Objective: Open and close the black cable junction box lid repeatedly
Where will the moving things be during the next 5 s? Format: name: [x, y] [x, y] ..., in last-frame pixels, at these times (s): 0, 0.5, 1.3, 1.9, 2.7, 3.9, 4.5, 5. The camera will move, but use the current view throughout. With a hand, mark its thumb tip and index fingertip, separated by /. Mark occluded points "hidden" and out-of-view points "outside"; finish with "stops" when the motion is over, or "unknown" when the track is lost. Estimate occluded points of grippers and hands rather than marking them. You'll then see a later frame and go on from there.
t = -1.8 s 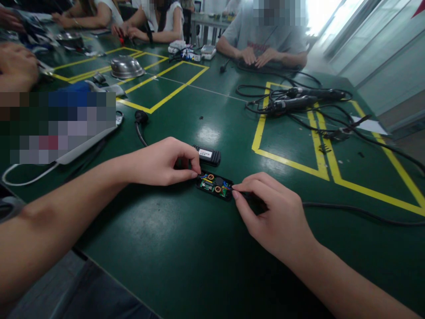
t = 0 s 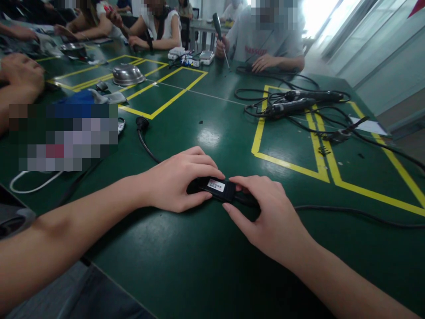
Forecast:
black junction box lid with white label: [218, 188] [218, 188] [213, 168] [206, 162] [205, 162] [218, 190] [218, 190] [223, 193]
left hand: [210, 195]/[225, 185] [212, 196]/[224, 186] [213, 179]/[220, 164] [207, 188]/[204, 184] [200, 175]/[209, 170] [215, 197]/[237, 191] [216, 201]/[236, 190] [220, 202]/[239, 190]
right hand: [227, 201]/[227, 185] [227, 199]/[227, 188] [227, 199]/[237, 171] [233, 199]/[229, 198] [240, 191]/[232, 192] [227, 201]/[231, 186] [225, 202]/[228, 190] [224, 201]/[231, 186]

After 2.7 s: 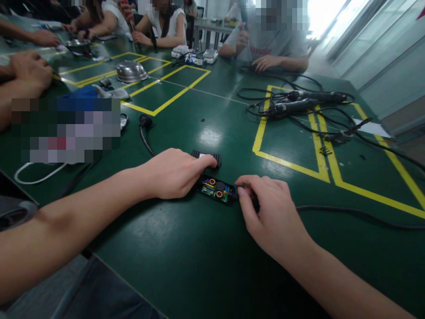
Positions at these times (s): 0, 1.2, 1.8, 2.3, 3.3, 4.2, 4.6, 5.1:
black junction box lid with white label: [207, 159] [219, 187] [218, 187] [223, 190] [222, 192] [223, 192] [223, 192] [223, 184]
black corded junction box base with circuit board: [218, 191] [218, 193] [218, 193] [222, 196] [221, 197] [223, 197] [223, 198] [223, 194]
left hand: [201, 172]/[210, 168] [215, 193]/[237, 188] [216, 198]/[236, 187] [220, 199]/[239, 187] [223, 200]/[240, 192] [225, 200]/[236, 191] [225, 199]/[239, 191] [225, 191]/[241, 178]
right hand: [240, 189]/[232, 190] [227, 198]/[231, 184] [225, 199]/[229, 187] [224, 198]/[231, 183] [228, 199]/[230, 189] [228, 198]/[230, 189] [228, 198]/[230, 189] [229, 199]/[234, 176]

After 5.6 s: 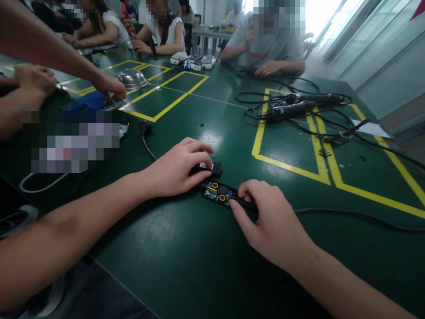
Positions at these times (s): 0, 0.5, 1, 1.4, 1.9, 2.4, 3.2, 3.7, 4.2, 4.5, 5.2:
black junction box lid with white label: [207, 167] [209, 167] [209, 167] [209, 167] [209, 167] [208, 166] [223, 193] [223, 192] [230, 192] [236, 193] [256, 194]
black corded junction box base with circuit board: [219, 194] [221, 193] [220, 195] [220, 195] [219, 195] [218, 194] [221, 200] [222, 198] [229, 199] [235, 200] [257, 202]
left hand: [209, 173]/[208, 172] [207, 183]/[201, 185] [201, 178]/[195, 183] [200, 179]/[193, 184] [200, 179]/[192, 184] [206, 170]/[211, 159] [219, 200]/[224, 195] [215, 197]/[223, 194] [307, 162]/[234, 190] [285, 176]/[231, 186] [328, 125]/[280, 157]
right hand: [235, 199]/[238, 204] [238, 195]/[236, 201] [242, 193]/[239, 204] [241, 195]/[243, 209] [240, 196]/[234, 193] [241, 196]/[236, 203] [256, 204]/[240, 192] [258, 203]/[239, 193] [272, 199]/[289, 224] [284, 180]/[291, 213] [281, 177]/[288, 209]

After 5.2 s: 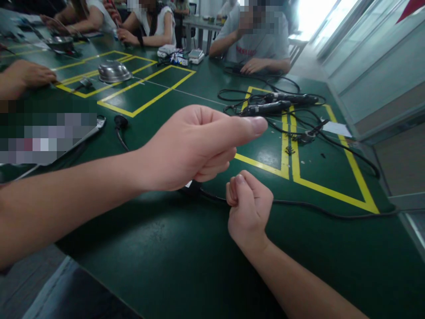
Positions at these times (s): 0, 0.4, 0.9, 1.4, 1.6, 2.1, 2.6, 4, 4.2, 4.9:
black junction box lid with white label: [189, 186] [189, 186] [189, 186] [189, 186] [189, 187] [189, 187] [174, 155] [169, 156] stops
black corded junction box base with circuit board: [189, 192] hidden hidden hidden hidden [187, 189] [183, 179] [184, 186] [183, 186] [184, 189]
left hand: [256, 127]/[204, 154] [245, 160]/[197, 172] [246, 138]/[196, 163] [213, 200]/[199, 203] [199, 203]/[205, 184] [200, 202]/[204, 185] [187, 167]/[192, 148] [173, 180]/[171, 185] [169, 174]/[168, 183] [169, 177]/[167, 187]
right hand: [234, 172]/[240, 201] [234, 170]/[238, 199] [232, 171]/[238, 198] [227, 170]/[236, 198] [214, 174]/[223, 197] [207, 178]/[216, 198] [204, 180]/[213, 201] [199, 192]/[198, 197] [203, 191]/[199, 199] [202, 192]/[202, 204]

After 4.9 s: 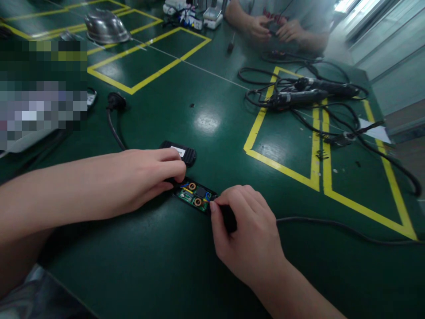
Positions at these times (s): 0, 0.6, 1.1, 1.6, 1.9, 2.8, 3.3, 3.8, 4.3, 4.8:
black junction box lid with white label: [178, 153] [178, 153] [177, 157] [192, 164] [195, 198] [201, 198] [201, 197] [204, 192] [205, 188] [204, 183]
black corded junction box base with circuit board: [195, 195] [197, 196] [196, 195] [196, 195] [196, 195] [201, 206] [202, 204] [203, 198] [203, 192] [201, 188]
left hand: [177, 180]/[174, 190] [185, 182]/[185, 188] [182, 163]/[192, 156] [191, 173]/[207, 160] [190, 203]/[215, 200] [197, 203]/[211, 194] [202, 207]/[219, 191] [199, 201]/[218, 183] [197, 193]/[212, 180] [196, 194]/[209, 181]
right hand: [217, 201]/[216, 216] [216, 202]/[211, 210] [239, 222]/[235, 253] [250, 224]/[260, 268] [250, 219]/[253, 256] [200, 206]/[208, 194] [202, 206]/[207, 191] [197, 198]/[208, 188] [193, 189]/[209, 184] [192, 186]/[207, 181]

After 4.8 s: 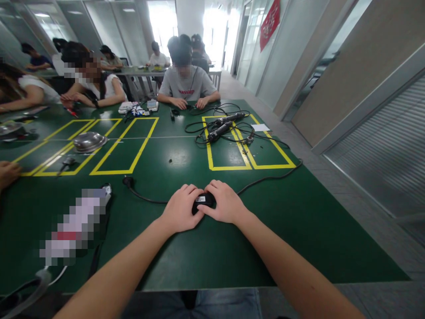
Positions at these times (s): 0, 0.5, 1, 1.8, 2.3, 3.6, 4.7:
black junction box lid with white label: [203, 199] [203, 202] [203, 202] [204, 202] [205, 203] [205, 198] [194, 187]
left hand: [202, 208]/[205, 197] [183, 178]/[185, 179] [193, 187]/[195, 186] [204, 195]/[205, 206] [202, 210]/[209, 199] [202, 205]/[206, 189] [192, 202]/[191, 203]
right hand: [198, 206]/[204, 199] [212, 184]/[208, 193] [210, 190]/[205, 190] [199, 196]/[197, 201] [210, 212]/[203, 193] [203, 207]/[200, 192] [213, 202]/[214, 198]

